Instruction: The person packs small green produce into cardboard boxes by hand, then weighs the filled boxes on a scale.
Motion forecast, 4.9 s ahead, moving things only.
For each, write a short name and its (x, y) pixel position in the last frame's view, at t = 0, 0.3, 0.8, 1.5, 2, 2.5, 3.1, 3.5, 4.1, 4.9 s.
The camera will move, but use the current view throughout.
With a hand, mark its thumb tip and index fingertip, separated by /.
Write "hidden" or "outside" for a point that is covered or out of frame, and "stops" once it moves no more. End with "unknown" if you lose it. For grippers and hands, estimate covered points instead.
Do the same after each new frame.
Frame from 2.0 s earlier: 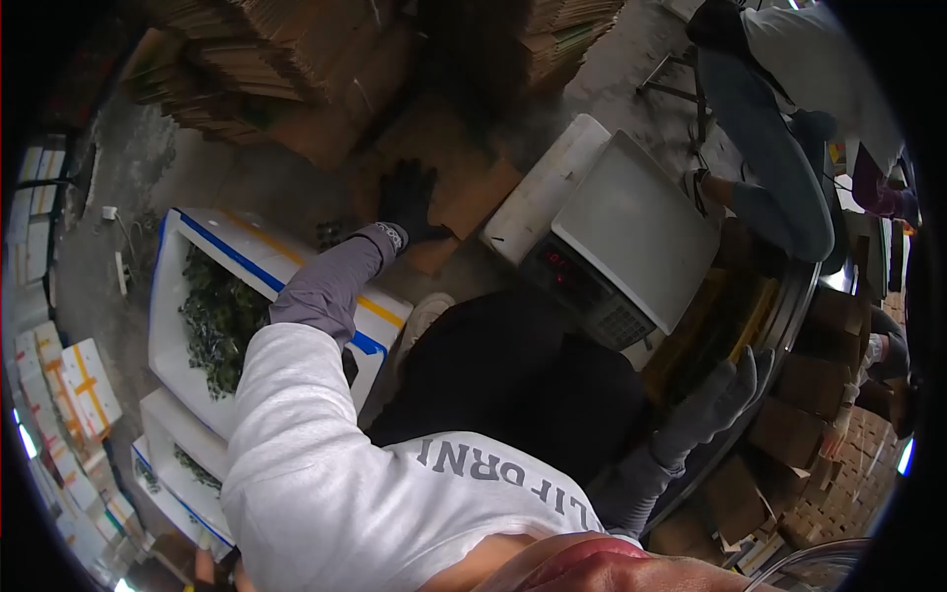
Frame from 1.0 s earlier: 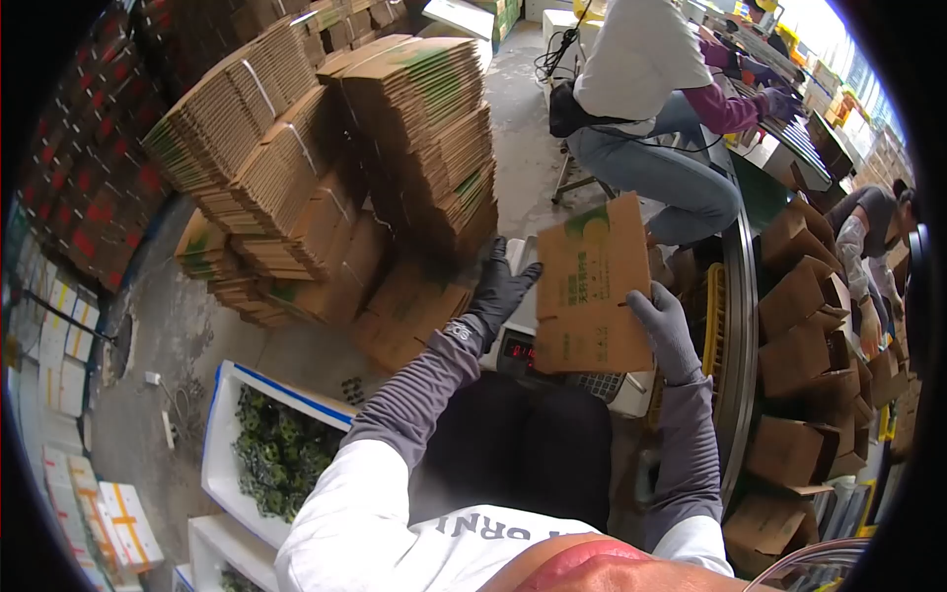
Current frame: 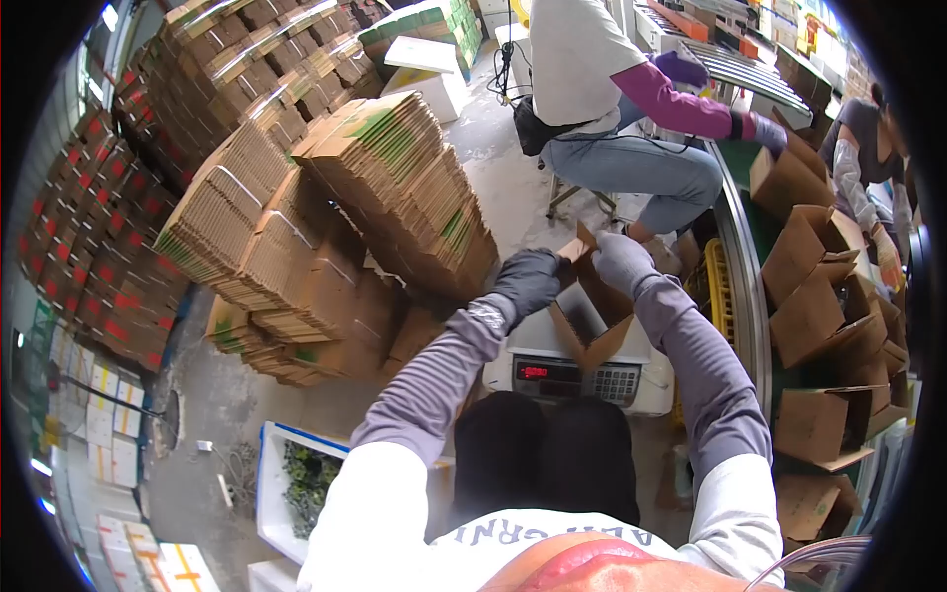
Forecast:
brown cardboard box with green lime print: (592, 300) (587, 306) (593, 305) (569, 307) (359, 404) (352, 448) (352, 448) (345, 455) (401, 347) (506, 299)
handful of plastic-wrapped limes: hidden hidden hidden hidden hidden hidden (345, 486) (299, 484) hidden hidden
left hand: (552, 276)/(554, 265) (553, 277)/(548, 278) (589, 254)/(556, 233) (354, 450)/(315, 445) (371, 508)/(356, 485) (333, 476)/(329, 468) (354, 464)/(347, 454) (295, 477)/(281, 462) (401, 488)/(387, 472) (406, 443)/(391, 420)
right hand: (598, 252)/(603, 248) (585, 271)/(586, 248) (586, 266)/(599, 220) (553, 295)/(575, 238) (346, 384)/(359, 362) (354, 424)/(360, 417) (356, 422)/(363, 410) (354, 427)/(361, 414) (465, 334)/(437, 331) (584, 324)/(546, 308)

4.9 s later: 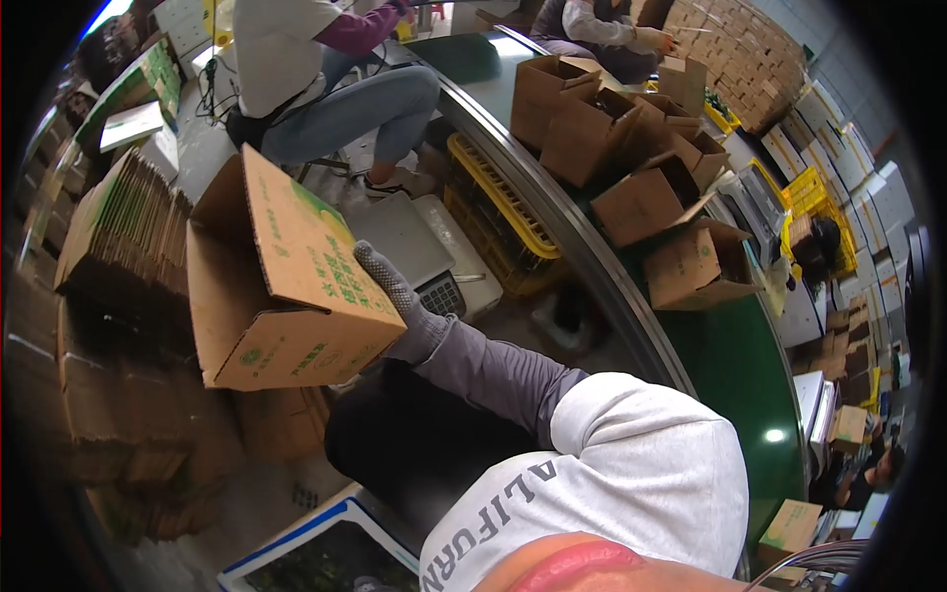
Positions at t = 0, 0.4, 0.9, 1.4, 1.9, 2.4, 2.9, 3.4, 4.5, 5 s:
brown cardboard box with green lime print: (289, 274) (286, 289) (282, 294) (344, 225) (379, 235) (353, 234) (362, 263) stops
handful of plastic-wrapped limes: hidden hidden hidden (358, 226) (374, 199) (372, 195) (384, 248) hidden hidden hidden
handful of plastic-wrapped limes: hidden hidden hidden (204, 526) (391, 255) (332, 243) (345, 273) hidden hidden hidden
plastic-wrapped green lime: hidden hidden hidden hidden hidden hidden hidden hidden (263, 470) outside
left hand: (321, 491)/(292, 483) (310, 466)/(281, 455) (294, 478)/(263, 467) (220, 555)/(163, 544) (284, 254)/(285, 228) (312, 238)/(304, 225) (290, 302)/(282, 292) (236, 487)/(233, 482) (233, 472)/(225, 450) (299, 590)/outside
right hand: (371, 247)/(328, 258) (366, 247)/(321, 259) (361, 249)/(318, 263) (414, 213)/(380, 217) (442, 226)/(410, 227) (395, 257)/(370, 260) (464, 280)/(451, 280) (458, 255)/(450, 250) (306, 272)/(297, 270) (333, 259)/(325, 263)

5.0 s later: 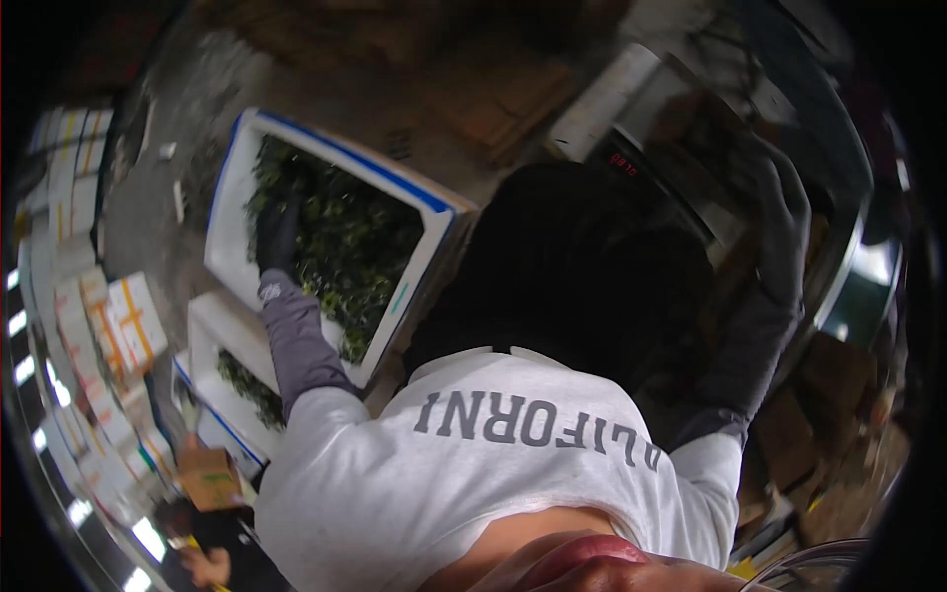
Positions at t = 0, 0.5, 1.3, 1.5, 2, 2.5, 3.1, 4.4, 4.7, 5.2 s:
plastic-wrapped green lime: hidden hidden hidden (315, 303) (345, 288) (380, 221) hidden hidden hidden hidden
plastic-wrapped green lime: hidden hidden hidden hidden hidden hidden hidden (291, 188) (311, 177) (375, 218)
left hand: (293, 198)/(278, 194) (254, 286)/(250, 279) (355, 340)/(349, 319) (320, 315)/(327, 300) (318, 278)/(328, 264) (331, 199)/(330, 190) (271, 189)/(272, 190) (288, 198)/(281, 192) (285, 202)/(281, 187) (281, 249)/(264, 245)
right hand: (766, 163)/(749, 143) (721, 171)/(711, 151) (723, 201)/(717, 170) (743, 206)/(736, 179) (758, 239)/(750, 217) (751, 245)/(743, 226) (767, 274)/(758, 257) (746, 243)/(737, 229) (733, 219)/(724, 204) (754, 276)/(747, 258)

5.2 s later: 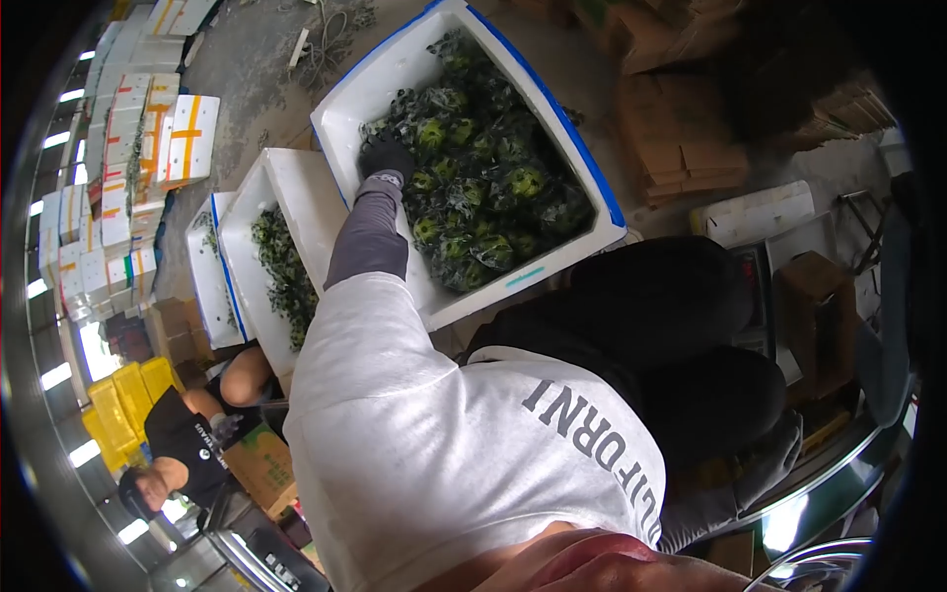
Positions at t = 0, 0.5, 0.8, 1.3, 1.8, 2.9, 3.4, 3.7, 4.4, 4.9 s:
plastic-wrapped green lime: hidden hidden (398, 136) (432, 128) (881, 399) hidden hidden hidden hidden hidden
left hand: (399, 149)/(382, 135) (462, 210)/(454, 196) (412, 134)/(393, 124) (455, 139)/(457, 111) (859, 409)/(903, 397) (815, 305)/(814, 290) (834, 309)/(834, 303) (789, 251)/(796, 244) (663, 173)/(671, 164) (733, 256)/(734, 242)
right hand: (796, 432)/(797, 415) (801, 413)/(799, 395) (797, 425)/(796, 406) (799, 418)/(799, 400) (769, 462)/(771, 448) (796, 311)/(796, 312) (843, 364)/(845, 362) (841, 347)/(844, 338) (820, 314)/(824, 304) (850, 327)/(850, 324)

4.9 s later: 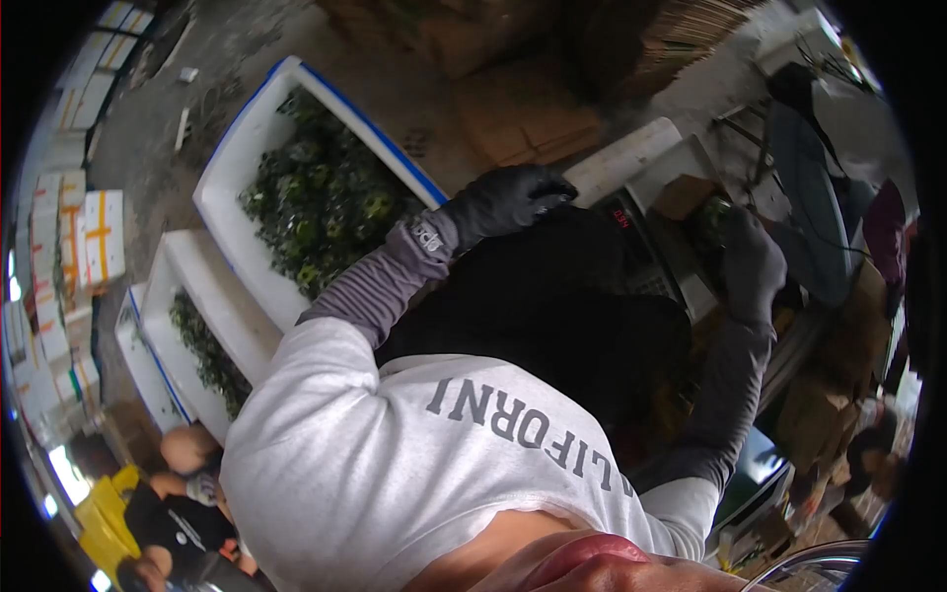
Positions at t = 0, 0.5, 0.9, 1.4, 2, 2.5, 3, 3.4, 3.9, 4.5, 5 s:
brown cardboard box with green lime print: (698, 229) (698, 229) (698, 229) (698, 229) (698, 229) (709, 257) (727, 207) (751, 258) (749, 491) (736, 492) (736, 492)
brown cardboard box with green lime print: (525, 111) (525, 111) (525, 111) (525, 111) (525, 111) hidden hidden hidden hidden (535, 133) (544, 116)
plastic-wrapped green lime: (716, 222) (386, 210) (383, 204) hidden hidden hidden hidden hidden hidden hidden hidden
plastic-wrapped green lime: hidden hidden (333, 210) (583, 190) hidden hidden hidden hidden hidden hidden hidden
left hand: (566, 204)/(568, 191) (371, 185)/(389, 168) (343, 219)/(333, 200) (554, 242)/(581, 164) (578, 132)/(607, 138) (674, 195)/(683, 177) (714, 174)/(703, 172) (742, 215)/(748, 206) (759, 475)/(761, 440) (538, 119)/(528, 96) (528, 116)/(514, 62)
right hand: (735, 223)/(735, 220) (617, 228)/(604, 187) (643, 244)/(632, 207) (576, 260)/(606, 191) (759, 286)/(775, 274) (744, 313)/(743, 299) (745, 241)/(734, 231) (761, 313)/(758, 293) (708, 420)/(713, 393) (722, 318)/(713, 292) (721, 274)/(708, 253)

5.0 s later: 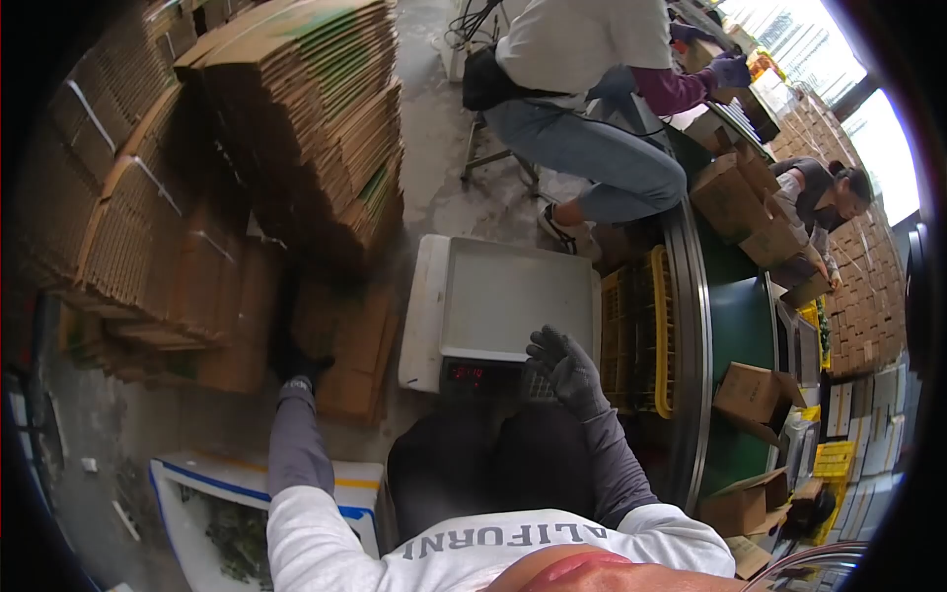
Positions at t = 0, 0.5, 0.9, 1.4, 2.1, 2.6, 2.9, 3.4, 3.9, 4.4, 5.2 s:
brown cardboard box with green lime print: (343, 343) (360, 368) (518, 324) (570, 318) (583, 288) (597, 304) (588, 296) (575, 295) (576, 295) (563, 295) (501, 298)
left hand: (333, 359)/(284, 324) (321, 369)/(305, 361) (404, 308)/(393, 291) (546, 267)/(538, 262) (550, 254)/(526, 211) (559, 241)/(553, 228) (537, 248)/(534, 213) (538, 259)/(528, 261) (556, 234)/(550, 207) (565, 217)/(521, 192) (277, 547)/(240, 547)
right hand: (573, 335)/(548, 328) (578, 345)/(550, 334) (595, 343)/(574, 306) (556, 338)/(566, 299) (599, 308)/(593, 273) (610, 277)/(596, 252) (611, 281)/(600, 253) (628, 288)/(640, 248) (584, 256)/(563, 239) (532, 285)/(566, 255) (525, 277)/(545, 224)

